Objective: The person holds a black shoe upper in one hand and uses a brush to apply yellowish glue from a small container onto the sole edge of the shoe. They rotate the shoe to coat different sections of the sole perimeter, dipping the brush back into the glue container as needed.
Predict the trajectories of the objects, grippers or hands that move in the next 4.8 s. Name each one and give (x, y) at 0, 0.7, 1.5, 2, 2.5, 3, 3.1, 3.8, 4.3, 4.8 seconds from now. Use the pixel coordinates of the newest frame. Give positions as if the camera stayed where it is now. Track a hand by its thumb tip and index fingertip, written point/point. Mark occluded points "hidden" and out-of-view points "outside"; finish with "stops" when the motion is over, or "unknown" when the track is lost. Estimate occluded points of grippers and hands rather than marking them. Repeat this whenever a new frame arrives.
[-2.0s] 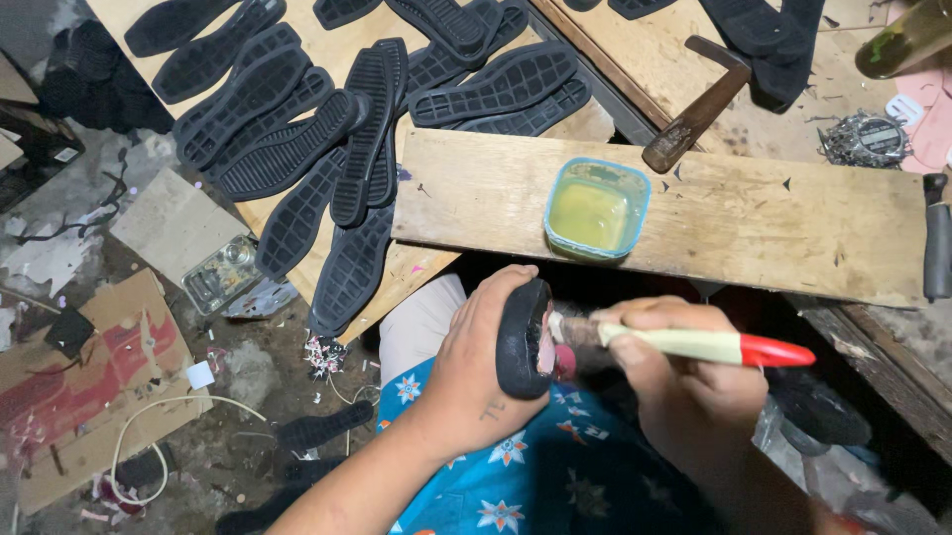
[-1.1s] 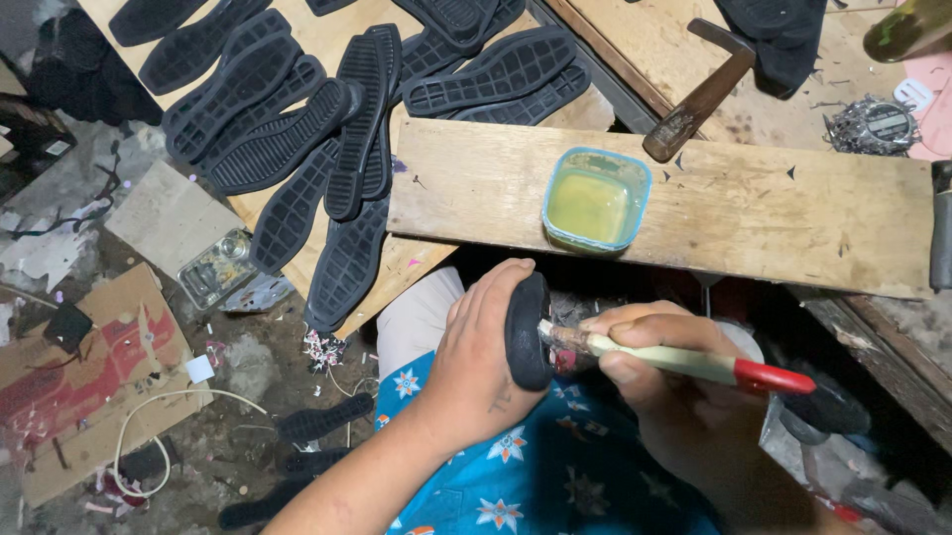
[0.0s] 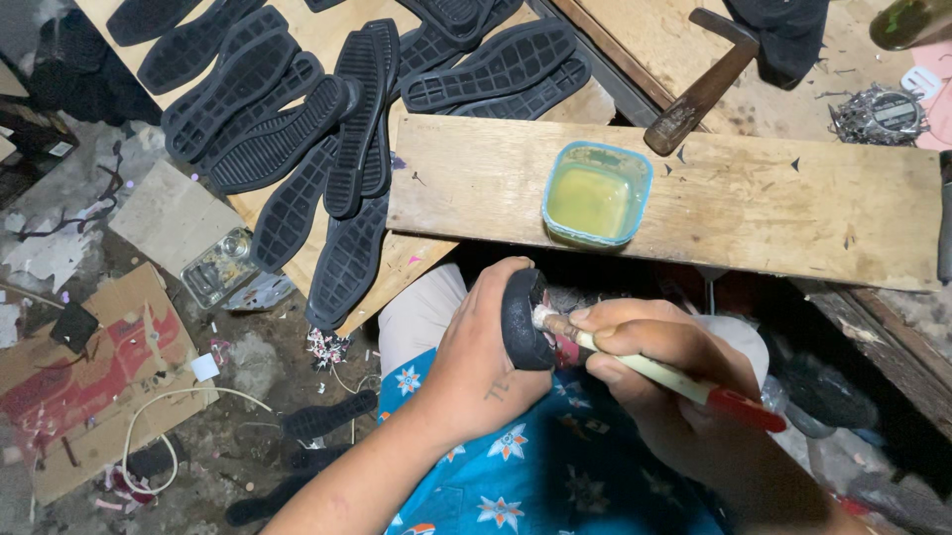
black shoe with brown straps and pink underside: (530, 321) (530, 318) (526, 310) (523, 308) (521, 302) (521, 302) (521, 302) (515, 295) (532, 309) (529, 308)
cream brush with red-tipped handle: (659, 372) (661, 361) (650, 374) (637, 388) (640, 374) (621, 376) (620, 376) (635, 363) (650, 366) (646, 377)
left hand: (549, 361)/(528, 263) (559, 354)/(526, 258) (560, 349)/(532, 277) (561, 348)/(529, 268) (562, 358)/(545, 283) (559, 348)/(532, 268) (559, 345)/(533, 275) (556, 354)/(547, 299) (561, 359)/(532, 253) (550, 354)/(533, 258)
right hand: (600, 365)/(611, 339) (606, 352)/(617, 331) (593, 362)/(602, 338) (581, 371)/(591, 349) (589, 358)/(599, 336) (570, 366)/(585, 343) (572, 367)/(582, 345) (592, 355)/(598, 330) (602, 350)/(612, 325) (597, 359)/(602, 337)

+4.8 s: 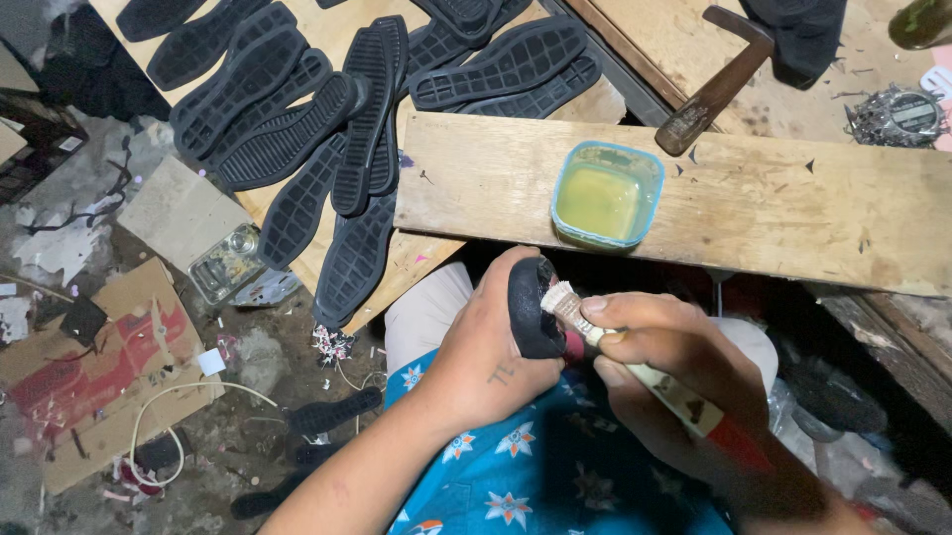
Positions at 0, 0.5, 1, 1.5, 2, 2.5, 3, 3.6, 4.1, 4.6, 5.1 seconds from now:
black shoe with brown straps and pink underside: (537, 309) (506, 296) (452, 306) (525, 294) (573, 295) (549, 294) (547, 299) (539, 300) (535, 299) (537, 307) (536, 307)
cream brush with red-tipped handle: (656, 382) (702, 289) (658, 168) (783, 226) (813, 255) (735, 217) (793, 232) (765, 267) (756, 260) (758, 249) (734, 261)
left hand: (557, 356)/(542, 259) (541, 346)/(530, 307) (381, 260)/(444, 241) (524, 296)/(530, 191) (584, 328)/(574, 189) (557, 335)/(545, 193) (558, 338)/(552, 202) (555, 332)/(549, 196) (549, 324)/(545, 194) (552, 324)/(556, 203) (554, 319)/(554, 199)
right hand: (606, 363)/(612, 341) (644, 281)/(647, 263) (638, 184)/(643, 168) (753, 220)/(737, 207) (736, 236)/(759, 207) (704, 202)/(691, 200) (746, 222)/(748, 196) (698, 256)/(717, 222) (682, 242)/(706, 211) (682, 229)/(718, 198) (662, 241)/(690, 209)

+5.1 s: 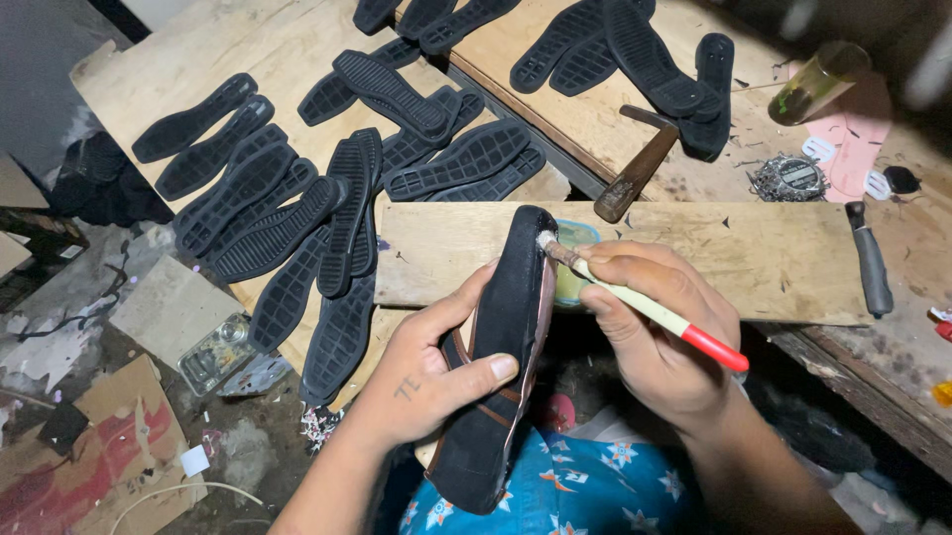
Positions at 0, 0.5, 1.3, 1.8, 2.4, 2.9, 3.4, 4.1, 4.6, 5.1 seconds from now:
cream brush with red-tipped handle: (643, 303) (636, 318) (637, 303) (627, 318) (613, 343) (618, 313) (607, 331) (614, 308) (598, 326) (593, 338)
left hand: (509, 368)/(504, 266) (510, 363)/(500, 268) (514, 362)/(506, 267) (511, 353)/(502, 260) (504, 339)/(504, 260) (507, 339)/(512, 266) (500, 332)/(502, 263) (503, 334)/(517, 272) (496, 327)/(513, 281) (491, 319)/(514, 277)
right hand: (586, 292)/(601, 265) (578, 311)/(595, 283) (584, 288)/(598, 264) (571, 310)/(588, 281) (562, 337)/(575, 308) (567, 308)/(583, 279) (557, 329)/(570, 299) (564, 306)/(578, 276) (552, 325)/(562, 295) (550, 340)/(554, 309)

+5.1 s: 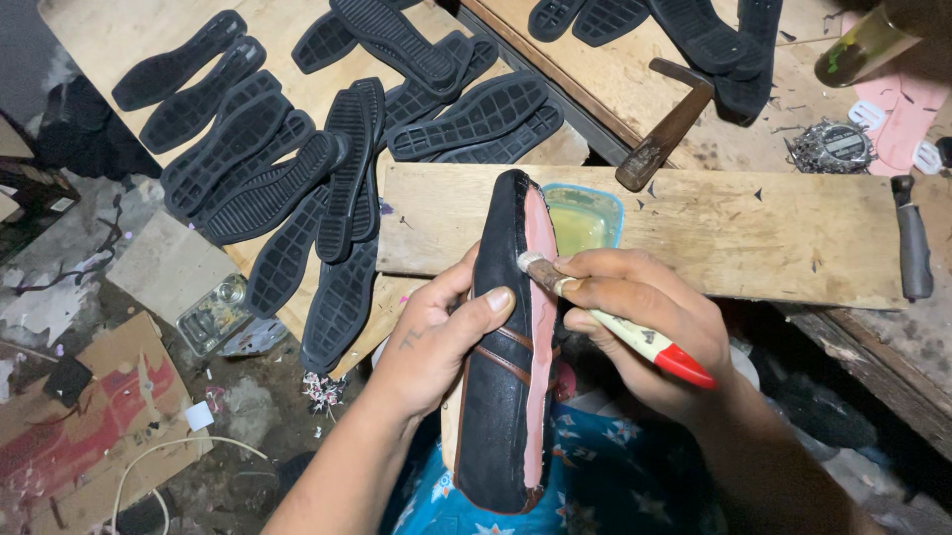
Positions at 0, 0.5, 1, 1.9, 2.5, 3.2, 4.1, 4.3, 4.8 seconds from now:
black shoe with brown straps and pink underside: (507, 342) (501, 340) (466, 357) (520, 365) (516, 365) (511, 363) (512, 357) (511, 355) (507, 346)
cream brush with red-tipped handle: (616, 322) (619, 336) (589, 220) (660, 257) (660, 262) (645, 299) (649, 320) (646, 325) (642, 335)
left hand: (504, 297)/(528, 251) (495, 291)/(518, 254) (402, 325)/(446, 291) (509, 353)/(513, 281) (514, 353)/(515, 276) (506, 334)/(515, 272) (511, 335)/(514, 266) (509, 332)/(512, 264) (501, 323)/(500, 258)
right hand: (567, 322)/(575, 289) (572, 351)/(574, 321) (571, 236)/(581, 221) (618, 261)/(629, 241) (620, 272)/(622, 251) (597, 306)/(609, 284) (600, 319)/(617, 297) (594, 327)/(613, 302) (591, 337)/(604, 310)

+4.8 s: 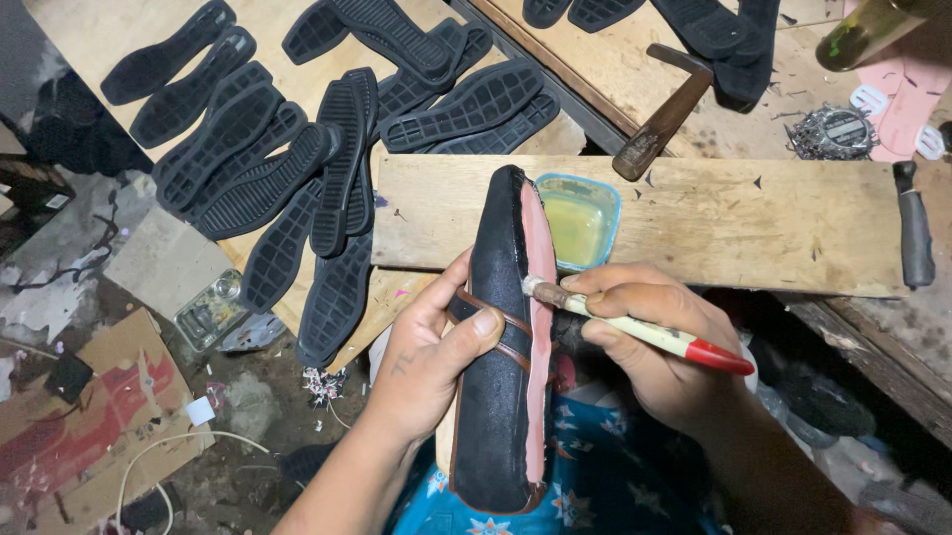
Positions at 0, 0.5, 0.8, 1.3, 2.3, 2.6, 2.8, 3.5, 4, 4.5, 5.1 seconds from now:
black shoe with brown straps and pink underside: (503, 339) (501, 332) (501, 326) (500, 320) (442, 321) (468, 319) (497, 324) (503, 314) (493, 306) (489, 299) (482, 284)
cream brush with red-tipped handle: (638, 327) (637, 344) (641, 356) (642, 368) (613, 203) (655, 254) (654, 280) (644, 339) (630, 371) (618, 403) (652, 340)
left hand: (495, 316)/(495, 250) (492, 312)/(492, 242) (491, 314)/(487, 240) (489, 316)/(480, 237) (375, 307)/(454, 295) (424, 313)/(455, 261) (468, 319)/(483, 253) (479, 319)/(475, 246) (470, 303)/(464, 242) (469, 302)/(452, 238) (482, 320)/(439, 238)
right hand: (587, 330)/(599, 302) (589, 347)/(599, 318) (594, 358)/(603, 334) (589, 368)/(605, 338) (592, 221)/(599, 205) (633, 263)/(626, 261) (622, 306)/(627, 276) (580, 342)/(603, 317) (569, 374)/(582, 345) (551, 393)/(572, 360) (595, 349)/(611, 333)

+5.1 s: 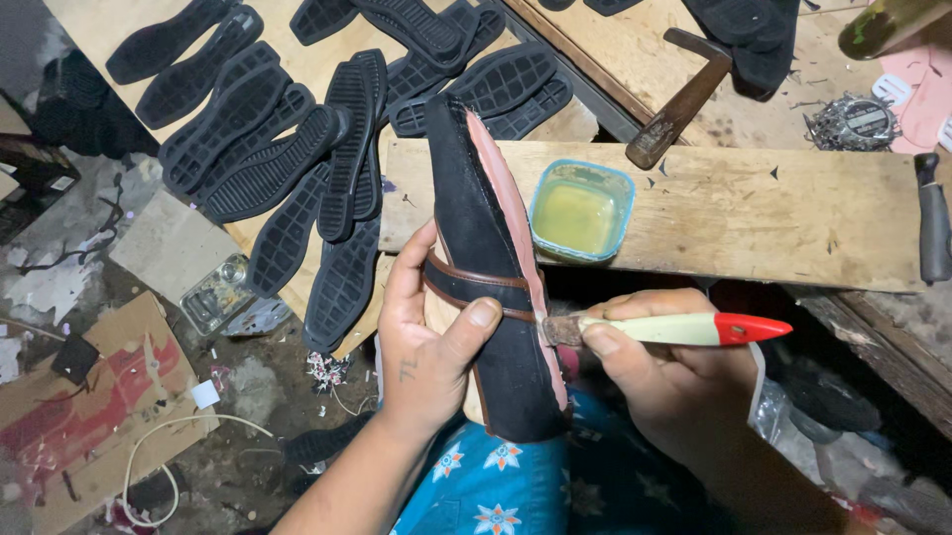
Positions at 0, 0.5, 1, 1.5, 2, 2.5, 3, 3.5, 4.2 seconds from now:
black shoe with brown straps and pink underside: (494, 270) (495, 278) (498, 282) (493, 278) (488, 263) (487, 260) (468, 270) (443, 259) (505, 240)
cream brush with red-tipped handle: (665, 330) (669, 346) (674, 369) (629, 410) (634, 398) (643, 409) (699, 237) (637, 191) (649, 347)
left hand: (493, 307)/(450, 223) (483, 294)/(461, 216) (483, 298)/(470, 218) (487, 297)/(459, 220) (490, 306)/(451, 218) (482, 299)/(448, 216) (414, 276)/(451, 245) (374, 296)/(460, 269) (485, 303)/(465, 213)
right hand: (606, 338)/(623, 323) (606, 356)/(618, 338) (600, 361)/(620, 332) (567, 396)/(583, 368) (570, 384)/(595, 352) (576, 398)/(590, 366) (655, 233)/(650, 220) (610, 209)/(617, 193) (590, 335)/(592, 314)

